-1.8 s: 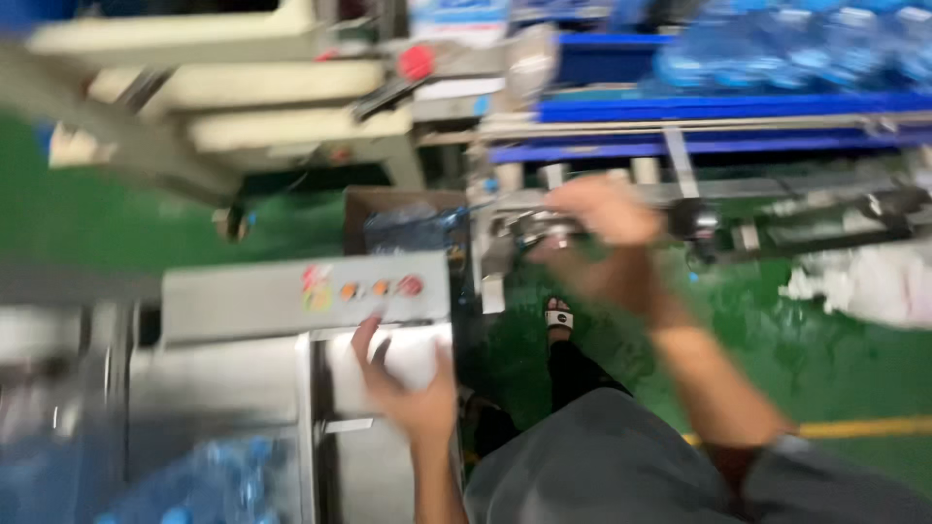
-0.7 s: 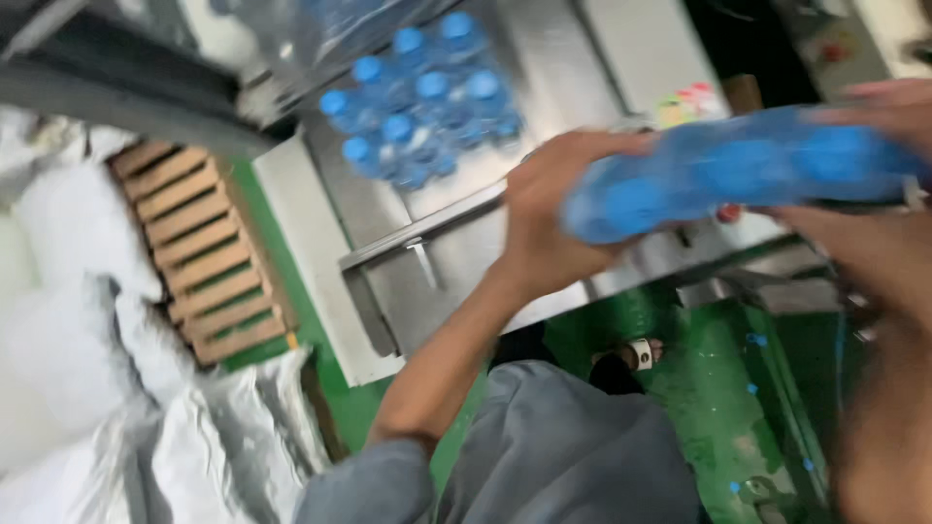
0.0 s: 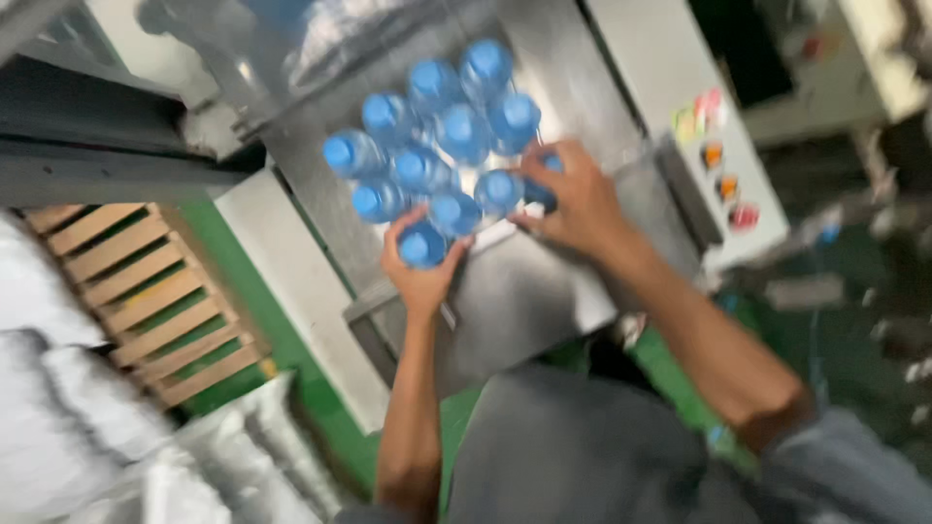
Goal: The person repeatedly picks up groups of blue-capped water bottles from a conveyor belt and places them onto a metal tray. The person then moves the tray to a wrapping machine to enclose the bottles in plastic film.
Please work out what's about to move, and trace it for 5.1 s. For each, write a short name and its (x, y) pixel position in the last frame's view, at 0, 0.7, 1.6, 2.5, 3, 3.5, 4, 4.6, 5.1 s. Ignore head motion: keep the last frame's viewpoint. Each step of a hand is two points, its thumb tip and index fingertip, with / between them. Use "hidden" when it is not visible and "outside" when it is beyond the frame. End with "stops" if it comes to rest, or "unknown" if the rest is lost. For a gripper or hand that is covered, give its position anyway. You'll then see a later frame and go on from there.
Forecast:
row of four blue-capped water bottles: (478, 208) (732, 275) hidden hidden hidden hidden hidden hidden hidden
row of four blue-capped water bottles: hidden outside outside (502, 196) (432, 149) (359, 192) stops
pair of blue-capped water bottles: hidden hidden hidden hidden hidden hidden outside outside (425, 232)
pair of blue-capped water bottles: hidden hidden hidden hidden hidden hidden outside outside (861, 365)
left hand: (467, 245)/(418, 223) (854, 339)/(831, 283) outside (467, 260)/(408, 217) (433, 192)/(377, 156) (551, 298)/(455, 216) outside outside (636, 330)/(553, 318)
right hand: (516, 227)/(520, 181) (893, 292)/(931, 279) outside (555, 222)/(558, 160) (494, 170)/(490, 109) (533, 257)/(553, 155) outside outside (928, 259)/(909, 249)

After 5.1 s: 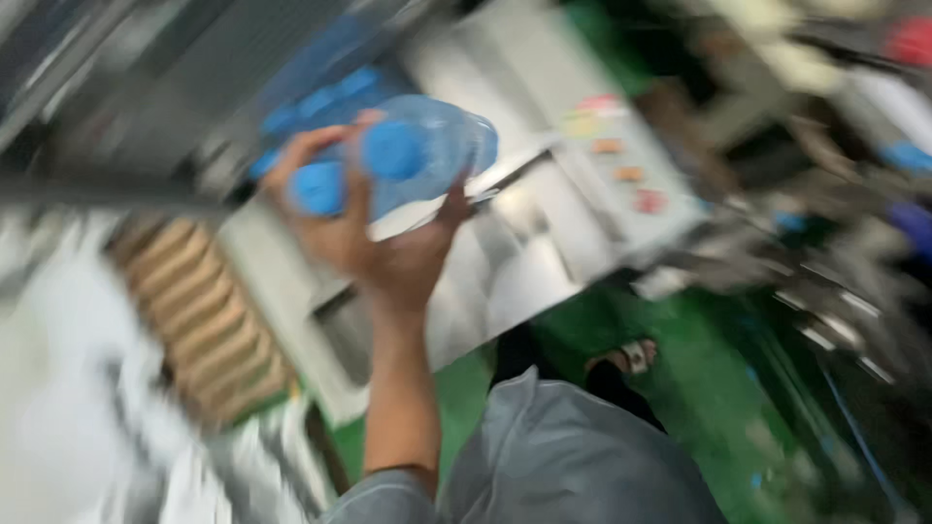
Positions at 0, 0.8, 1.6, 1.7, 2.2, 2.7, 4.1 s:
pair of blue-capped water bottles: (393, 160) (373, 194) (366, 205) stops
pair of blue-capped water bottles: (822, 302) (431, 151) (428, 176) stops
row of four blue-capped water bottles: hidden hidden outside outside outside (725, 293) (413, 248)
left hand: (489, 173)/(383, 124) (403, 200)/(356, 177) (815, 325)/(791, 245) outside outside (702, 368)/(647, 290) (402, 263)/(372, 255)
right hand: (899, 190)/(878, 180) (406, 196)/(420, 150) (833, 299)/outside outside outside (767, 319)/(798, 271) (449, 266)/(446, 223)

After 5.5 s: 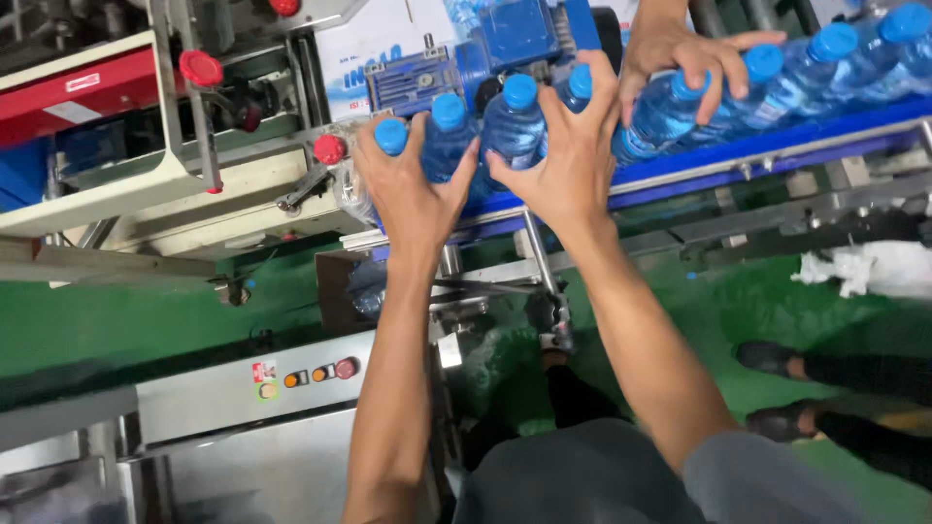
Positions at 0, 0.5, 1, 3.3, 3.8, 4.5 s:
pair of blue-capped water bottles: (425, 143) outside outside outside stops
pair of blue-capped water bottles: (539, 116) (305, 350) outside outside stops
pair of blue-capped water bottles: hidden hidden hidden (290, 359) outside outside
left hand: (477, 147)/(430, 127) outside outside outside outside outside
right hand: (496, 148)/(538, 107) (439, 192)/(484, 181) outside/(75, 506) (305, 359)/(290, 344) outside outside/(251, 491)

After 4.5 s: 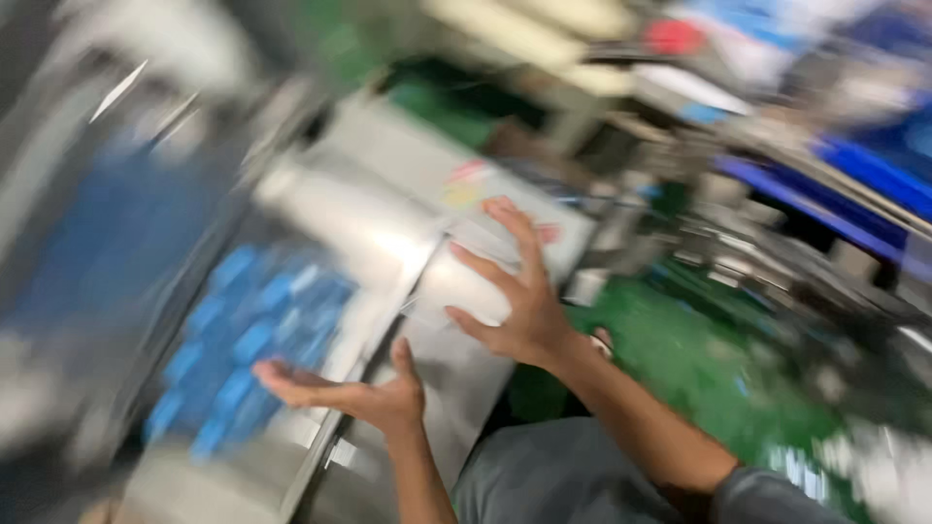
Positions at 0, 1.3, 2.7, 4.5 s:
pair of blue-capped water bottles: hidden outside (313, 494) hidden
left hand: (400, 357)/(281, 388) (284, 440)/(221, 486) (492, 406)/(437, 376) (143, 493)/outside

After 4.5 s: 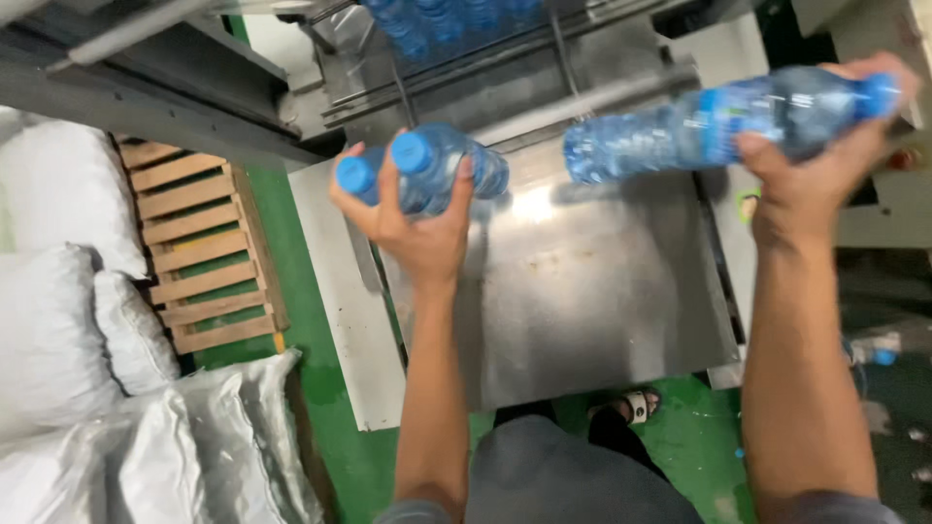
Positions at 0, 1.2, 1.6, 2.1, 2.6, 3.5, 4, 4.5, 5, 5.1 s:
pair of blue-capped water bottles: (415, 170) (424, 190) stops
pair of blue-capped water bottles: (735, 124) (529, 137) stops
pair of blue-capped water bottles: hidden hidden outside outside (623, 243) (439, 244) (451, 285) stops
pair of blue-capped water bottles: hidden hidden outside outside outside (523, 206) (561, 258) stops
left hand: (468, 166)/(405, 145) (602, 170)/(503, 113) outside outside (707, 251)/(634, 208) (503, 252)/(442, 227) outside/(872, 406) outside outside outside
right hand: (753, 148)/(865, 81) (574, 172)/(642, 78) outside outside outside (513, 253)/(526, 195) (876, 440)/outside outside outside outside

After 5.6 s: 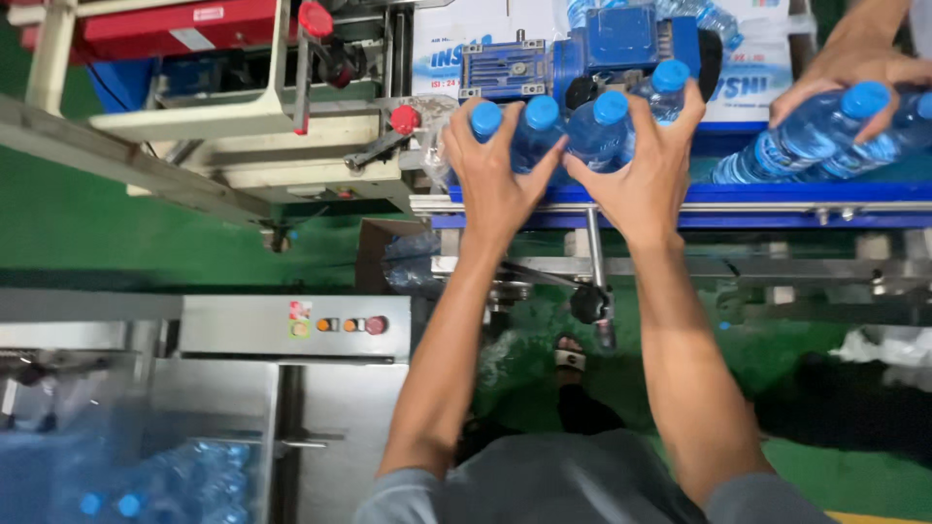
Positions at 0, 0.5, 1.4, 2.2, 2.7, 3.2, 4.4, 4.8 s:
pair of blue-capped water bottles: (513, 134) outside outside hidden hidden hidden hidden hidden
pair of blue-capped water bottles: (629, 116) (455, 185) (252, 489) hidden hidden hidden hidden hidden
row of four blue-capped water bottles: hidden hidden hidden (764, 149) (682, 104) (99, 390) outside outside
left hand: (562, 144)/(524, 110) outside outside (459, 340)/(429, 290) (661, 143)/(629, 92) (233, 362)/(145, 343) outside (167, 500)/outside
right hand: (574, 158)/(623, 108) (515, 233)/(507, 204) (284, 519)/(235, 497) (571, 267)/(573, 252) (670, 146)/(730, 107) unknown

